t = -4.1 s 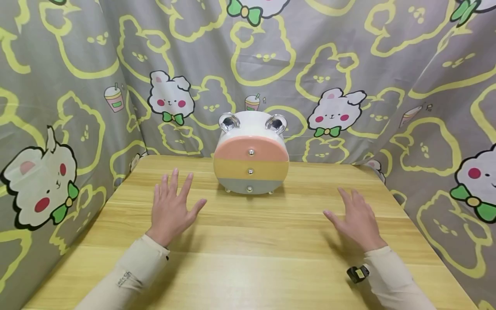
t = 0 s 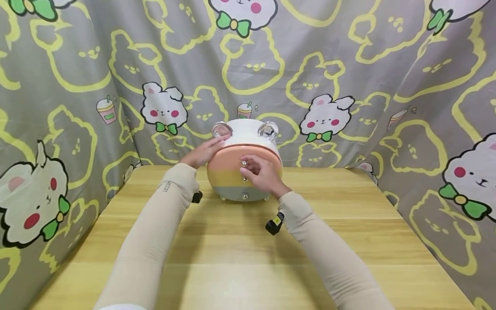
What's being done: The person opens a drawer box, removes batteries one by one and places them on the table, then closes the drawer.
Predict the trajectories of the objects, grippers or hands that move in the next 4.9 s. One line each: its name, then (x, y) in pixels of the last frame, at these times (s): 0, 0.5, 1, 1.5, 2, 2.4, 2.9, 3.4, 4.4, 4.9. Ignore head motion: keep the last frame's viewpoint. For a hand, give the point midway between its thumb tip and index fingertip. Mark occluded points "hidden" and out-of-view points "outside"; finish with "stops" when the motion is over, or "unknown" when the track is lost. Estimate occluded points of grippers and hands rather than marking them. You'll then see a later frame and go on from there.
pink drawer with silver knob: (243, 159) (243, 162) (243, 165) (242, 170) (242, 173) (242, 175) (242, 179) stops
right hand: (240, 166) (240, 168) (240, 172) (240, 178) (239, 182) (240, 185) (239, 189) (240, 191) (243, 187) (247, 184)

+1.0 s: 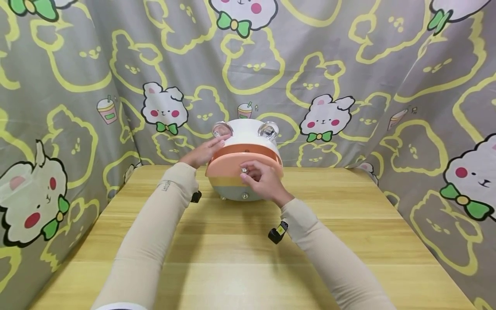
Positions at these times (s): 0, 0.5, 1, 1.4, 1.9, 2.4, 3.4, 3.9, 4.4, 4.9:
pink drawer with silver knob: (243, 165) (242, 170) (242, 173) (242, 175) (242, 178) stops
right hand: (240, 172) (241, 178) (240, 182) (240, 185) (239, 189) (240, 191) (243, 187) (247, 183) (253, 170) (258, 162)

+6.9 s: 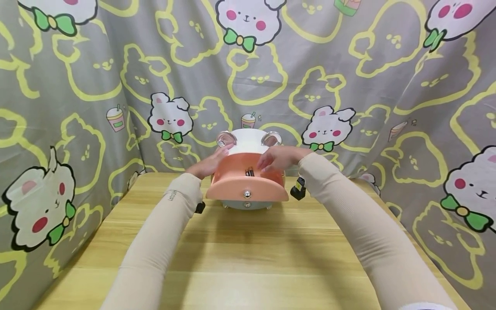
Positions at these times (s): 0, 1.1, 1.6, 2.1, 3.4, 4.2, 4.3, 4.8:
small black and copper battery: (252, 172) (244, 173) (234, 174) (228, 175) stops
small black and copper battery: (248, 173) (239, 174) (230, 175) (223, 177) stops
right hand: (261, 172) (256, 180) (252, 178) (252, 182) (258, 190) (251, 181) (248, 180) (237, 180)

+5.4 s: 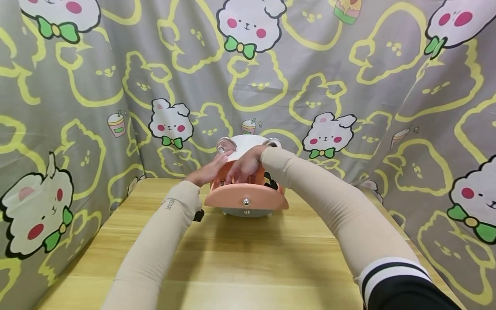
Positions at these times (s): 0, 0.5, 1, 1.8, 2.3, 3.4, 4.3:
small black and copper battery: (230, 181) (232, 182) (237, 181) (243, 182) (249, 181) (253, 178) (262, 180)
right hand: (231, 189) (235, 190) (239, 191) (247, 191) (251, 189) (254, 185) (269, 179)

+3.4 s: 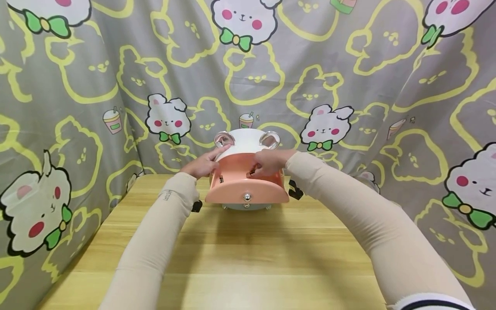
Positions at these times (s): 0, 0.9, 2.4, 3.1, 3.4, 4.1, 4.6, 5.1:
small black and copper battery: (251, 172) (260, 174) (290, 164) (301, 173) (303, 182) (309, 193) (312, 207) (315, 215)
right hand: (253, 180) (268, 173) (290, 161) (301, 167) (304, 176) (310, 193) (311, 207) (314, 216)

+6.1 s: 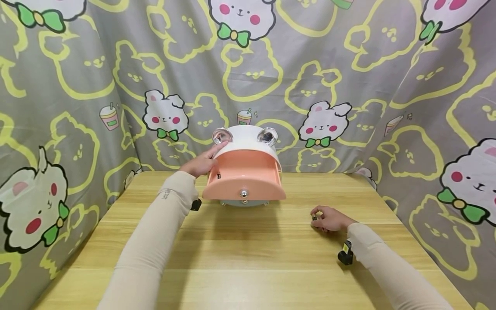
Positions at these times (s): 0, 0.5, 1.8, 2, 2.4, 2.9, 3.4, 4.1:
right hand: (312, 222) (312, 221) (303, 195) (296, 186) (285, 176) (270, 172) (250, 168) (235, 177)

